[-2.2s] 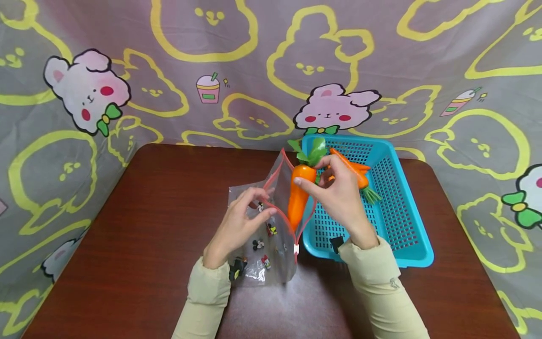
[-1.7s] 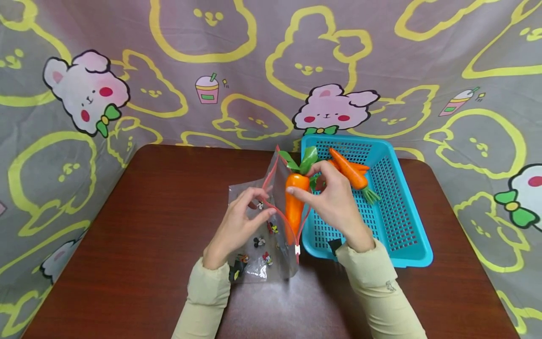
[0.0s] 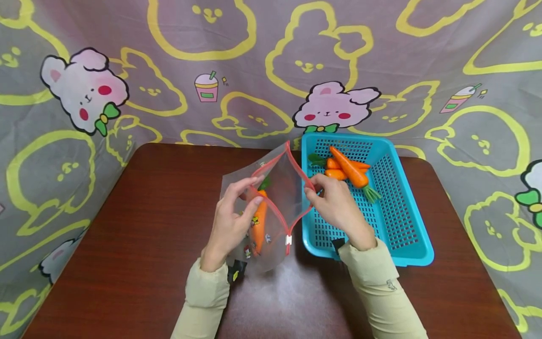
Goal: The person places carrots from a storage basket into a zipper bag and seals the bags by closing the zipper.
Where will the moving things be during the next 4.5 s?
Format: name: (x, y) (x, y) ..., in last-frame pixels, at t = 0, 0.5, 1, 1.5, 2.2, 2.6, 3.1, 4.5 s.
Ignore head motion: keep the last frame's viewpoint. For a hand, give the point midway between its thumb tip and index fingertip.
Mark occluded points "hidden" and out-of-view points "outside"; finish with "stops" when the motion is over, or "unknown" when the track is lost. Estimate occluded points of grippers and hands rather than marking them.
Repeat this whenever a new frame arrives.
clear zipper bag with red seal: (269, 207) (271, 206) (276, 210) (278, 212) (278, 213) (274, 215) (271, 218) (269, 222)
orange toy carrot with broad leaves: (259, 220) (261, 219) (269, 222) (274, 224) (275, 226) (269, 229) (266, 231) (260, 236)
left hand: (260, 191) (264, 194) (267, 196) (271, 198) stops
right hand: (305, 192) (308, 190) (313, 190) (311, 192) (310, 196) (309, 200) (313, 192) (350, 161)

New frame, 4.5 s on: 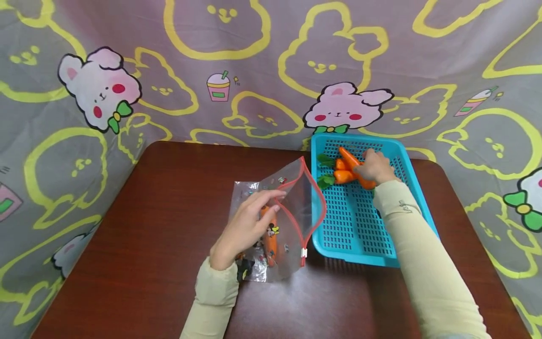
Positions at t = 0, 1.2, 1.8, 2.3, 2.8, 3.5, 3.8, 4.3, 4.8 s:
orange toy carrot with thin green stalks: (356, 166) (355, 166) (355, 166) (356, 164) (354, 160) (353, 157) (351, 156) stops
right hand: (360, 163) (359, 170) (359, 170) (358, 169) (355, 163) (352, 159) (350, 159) (347, 156) (346, 148)

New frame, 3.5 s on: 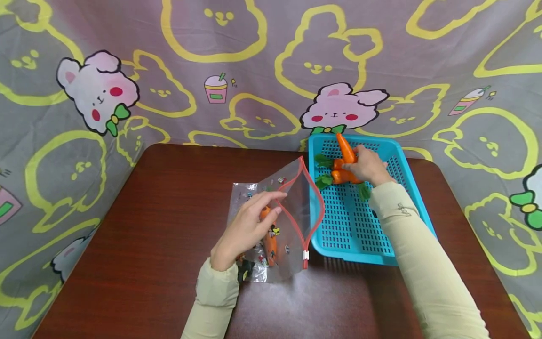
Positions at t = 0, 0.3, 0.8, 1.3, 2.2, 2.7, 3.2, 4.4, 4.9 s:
orange toy carrot with thin green stalks: (350, 157) (348, 156) (346, 157) (345, 153) (336, 146) (328, 149) (322, 155) (306, 168) (304, 171)
right hand: (349, 159) (347, 159) (344, 156) (344, 148) (333, 138) (326, 141) (318, 145) (303, 162) (302, 166)

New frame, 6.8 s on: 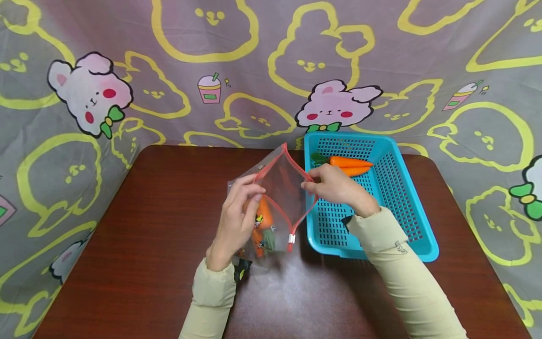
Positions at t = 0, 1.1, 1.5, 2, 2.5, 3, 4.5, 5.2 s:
orange toy carrot with broad leaves: (351, 171) (351, 171) (351, 171) (351, 171) (351, 171) (351, 171) (338, 173) (339, 174)
left hand: (262, 194) (270, 194) (275, 197) stops
right hand: (305, 191) (312, 201) (316, 203) (320, 203) (320, 202) (327, 157) (336, 170) (335, 174)

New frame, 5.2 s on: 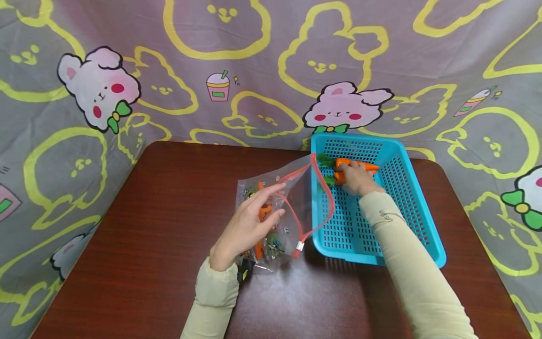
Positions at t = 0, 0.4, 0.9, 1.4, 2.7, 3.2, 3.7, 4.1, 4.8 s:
orange toy carrot with broad leaves: (347, 177) (348, 182) (346, 187) (347, 187) (350, 190) (354, 191) (351, 187) (350, 183) (350, 176)
right hand: (341, 176) (336, 182) (338, 189) (337, 188) (338, 185) (342, 179) (345, 172) (349, 164) (355, 155)

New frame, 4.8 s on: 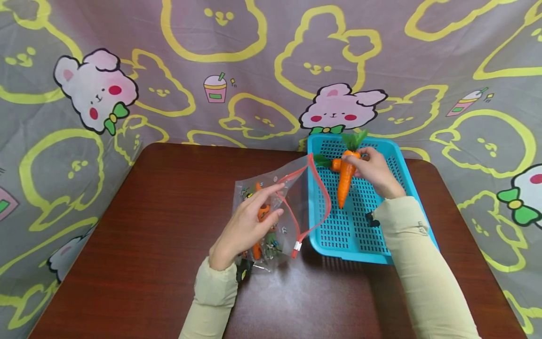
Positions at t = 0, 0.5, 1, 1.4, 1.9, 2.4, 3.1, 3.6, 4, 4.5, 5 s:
orange toy carrot with broad leaves: (346, 176) (348, 170) (345, 164) (341, 163) (331, 171) (321, 181) (315, 194) (308, 203) (291, 213) stops
right hand: (351, 155) (353, 146) (355, 138) (353, 137) (343, 145) (333, 155) (327, 168) (323, 180) (330, 175) (340, 164) (345, 165)

